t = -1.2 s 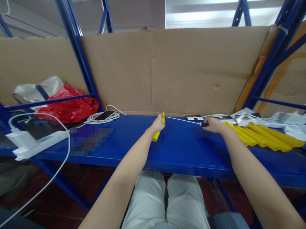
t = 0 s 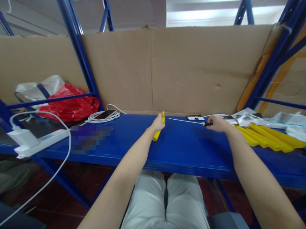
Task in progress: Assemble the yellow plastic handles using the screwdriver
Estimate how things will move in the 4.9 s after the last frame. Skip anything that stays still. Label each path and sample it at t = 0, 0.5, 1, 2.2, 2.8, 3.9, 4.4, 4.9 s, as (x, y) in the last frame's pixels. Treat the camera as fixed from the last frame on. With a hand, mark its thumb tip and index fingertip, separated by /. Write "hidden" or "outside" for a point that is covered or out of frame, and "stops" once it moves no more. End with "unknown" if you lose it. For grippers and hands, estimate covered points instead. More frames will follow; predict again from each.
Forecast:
black and yellow screwdriver: (199, 123) (189, 129) (181, 131) stops
yellow plastic scraper handle: (160, 127) (163, 126) (172, 126) (171, 127) (168, 127) (169, 128) stops
left hand: (164, 123)/(164, 117) (168, 122)/(169, 115) (174, 126)/(179, 119) (174, 127)/(178, 121) (172, 125)/(175, 118) (175, 127)/(177, 120) stops
right hand: (208, 127)/(208, 125) (198, 132)/(196, 131) (184, 129)/(182, 125) (183, 128)/(183, 129) (186, 132)/(186, 135) (201, 123)/(201, 124) (206, 123)/(205, 124) (204, 123)/(202, 125)

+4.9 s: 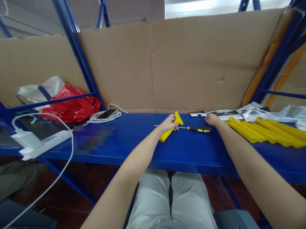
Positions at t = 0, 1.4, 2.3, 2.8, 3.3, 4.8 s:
right hand: (207, 120)/(205, 121) (208, 117)/(204, 118) (203, 122)/(196, 120) (205, 119)/(199, 117) (196, 117)/(195, 119) unknown

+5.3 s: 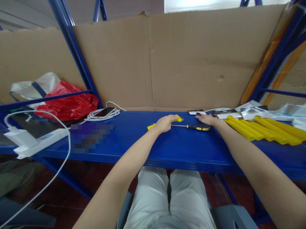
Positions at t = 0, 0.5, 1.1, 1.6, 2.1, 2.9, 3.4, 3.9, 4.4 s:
thin gray metal blade: (180, 119) (182, 118) (183, 115) (210, 113) (209, 116) (207, 119) stops
right hand: (198, 117)/(194, 117) (197, 112)/(193, 114) (183, 116)/(183, 118) (211, 114)/(211, 116) unknown

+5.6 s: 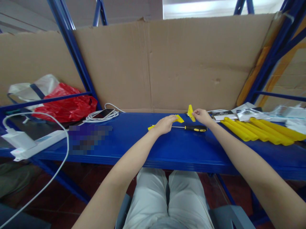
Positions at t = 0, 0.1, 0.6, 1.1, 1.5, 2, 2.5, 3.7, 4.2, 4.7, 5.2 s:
yellow plastic scraper handle: (167, 123) (167, 123) (167, 123) (167, 123) (168, 123) (173, 116) (178, 112) (185, 114) (183, 113) (179, 113) (180, 118)
small yellow plastic clamp plate: (191, 113) (194, 118) (188, 121) stops
left hand: (171, 123)/(180, 120) (171, 123)/(179, 119) (171, 122)/(179, 119) (171, 122)/(179, 119) (170, 122)/(179, 119) (171, 120)/(178, 113) (174, 122)/(179, 110) (187, 132)/(189, 122) (188, 127)/(188, 118) (184, 121)/(183, 115) (184, 124)/(184, 120)
right hand: (192, 113)/(191, 114) (194, 116)/(193, 116) (190, 119)/(189, 119) (187, 121)/(186, 124) (187, 121)/(187, 124) (180, 116)/(177, 112) (186, 109)/(184, 106) (187, 109)/(192, 98) (183, 110)/(177, 106) (193, 106)/(187, 112) (199, 107)/(195, 112)

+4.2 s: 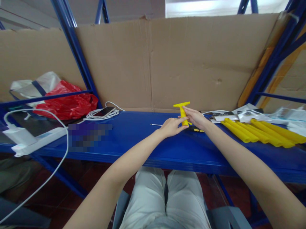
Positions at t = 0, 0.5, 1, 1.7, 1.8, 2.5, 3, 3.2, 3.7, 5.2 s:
yellow plastic scraper handle: hidden hidden hidden hidden hidden hidden hidden hidden (238, 126) (182, 118)
left hand: (187, 127)/(188, 119) (184, 121)/(184, 115) (184, 125)/(184, 120) (186, 124)/(186, 119) (186, 124)/(186, 119) (186, 124)/(186, 119) (176, 122)/(178, 114) (168, 121)/(169, 114) (172, 121)/(174, 114) (175, 113)/(171, 101)
right hand: (184, 110)/(178, 106) (193, 106)/(187, 112) (200, 108)/(196, 112) (199, 109)/(195, 113) (199, 109)/(195, 113) (195, 113)/(190, 117) (187, 121)/(187, 125) (188, 121)/(188, 123) (227, 120)/(227, 118) (182, 114)/(185, 105)

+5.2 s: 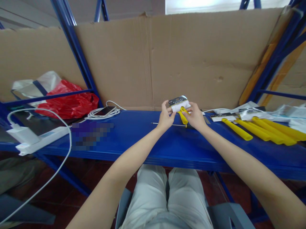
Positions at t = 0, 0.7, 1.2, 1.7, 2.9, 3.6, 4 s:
yellow plastic scraper handle: (183, 116) (183, 117) (182, 120) (174, 115) (155, 114) (159, 121) (160, 122)
black and white packaging card: (179, 104) (181, 105) (173, 108) (174, 110) (192, 108) (202, 109) (203, 111)
left hand: (176, 111)/(172, 99) (181, 112)/(184, 110) (172, 105)/(175, 105) (153, 105)/(160, 105) (151, 109)/(145, 107) (159, 112)/(161, 111) (161, 113)/(163, 112)
right hand: (183, 112)/(186, 103) (181, 113)/(189, 99) (181, 112)/(181, 111) (185, 112)/(187, 114) (199, 101)/(204, 105) (209, 107)/(213, 106) (208, 110)/(210, 109)

